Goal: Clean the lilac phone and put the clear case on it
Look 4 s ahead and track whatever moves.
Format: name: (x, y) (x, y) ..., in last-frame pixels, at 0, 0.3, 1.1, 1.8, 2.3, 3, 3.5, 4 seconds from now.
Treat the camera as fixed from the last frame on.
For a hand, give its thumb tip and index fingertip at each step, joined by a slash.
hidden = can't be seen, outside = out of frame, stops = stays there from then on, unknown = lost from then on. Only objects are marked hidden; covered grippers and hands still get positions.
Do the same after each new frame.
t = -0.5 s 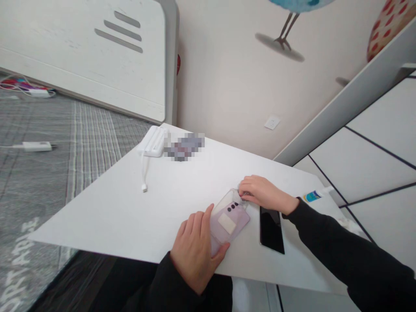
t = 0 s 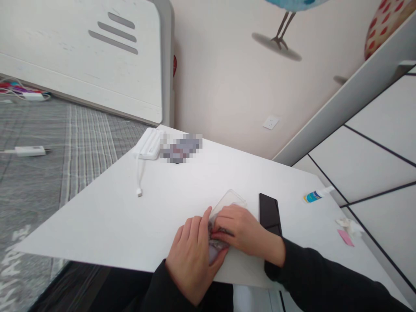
grey cleaning cloth: (217, 234) (217, 233) (232, 195) (219, 219) (236, 191) (213, 233) (241, 202) (226, 221)
left hand: (220, 241)/(211, 210) (221, 241)/(211, 210) (223, 238)/(211, 209) (222, 238)/(212, 209) (220, 239)/(211, 209) (218, 240)/(210, 209) (205, 241)/(217, 222) (208, 243)/(219, 229)
right hand: (216, 221)/(222, 220) (214, 220)/(221, 221) (222, 212)/(226, 217) (223, 214)/(227, 218) (224, 209)/(229, 215) (217, 221)/(224, 222) (246, 199)/(244, 199) (236, 215)/(229, 213)

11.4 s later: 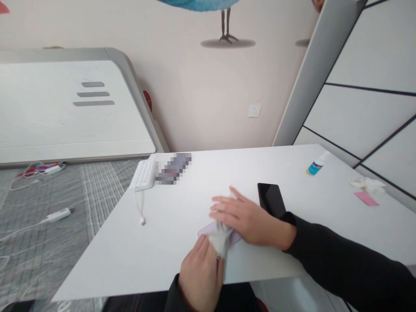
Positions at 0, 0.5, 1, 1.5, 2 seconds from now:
clear phone case: (222, 240) (223, 234) (224, 228) (225, 226) (223, 223)
grey cleaning cloth: (220, 237) (214, 269) (226, 220) (221, 245) (217, 269)
right hand: (228, 220)/(211, 216) (225, 230)/(204, 228) (229, 216)/(212, 211) (225, 225)/(209, 221) (222, 241)/(203, 239)

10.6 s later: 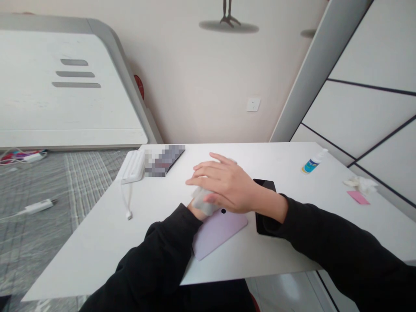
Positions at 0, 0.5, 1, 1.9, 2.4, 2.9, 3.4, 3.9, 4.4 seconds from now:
grey cleaning cloth: (205, 200) (206, 192) (211, 185) (233, 165) (214, 184) (223, 170) (232, 162) (211, 190) (222, 175)
right hand: (206, 194)/(191, 179) (203, 197)/(193, 176) (206, 178)/(209, 182) (206, 186)/(201, 172) (204, 207)/(196, 179) (209, 190)/(202, 171) (212, 181)/(209, 164) (204, 203)/(199, 178) (206, 194)/(204, 175)

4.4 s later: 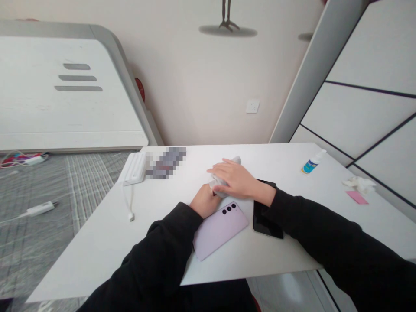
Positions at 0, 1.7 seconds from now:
grey cleaning cloth: (222, 176) (214, 186)

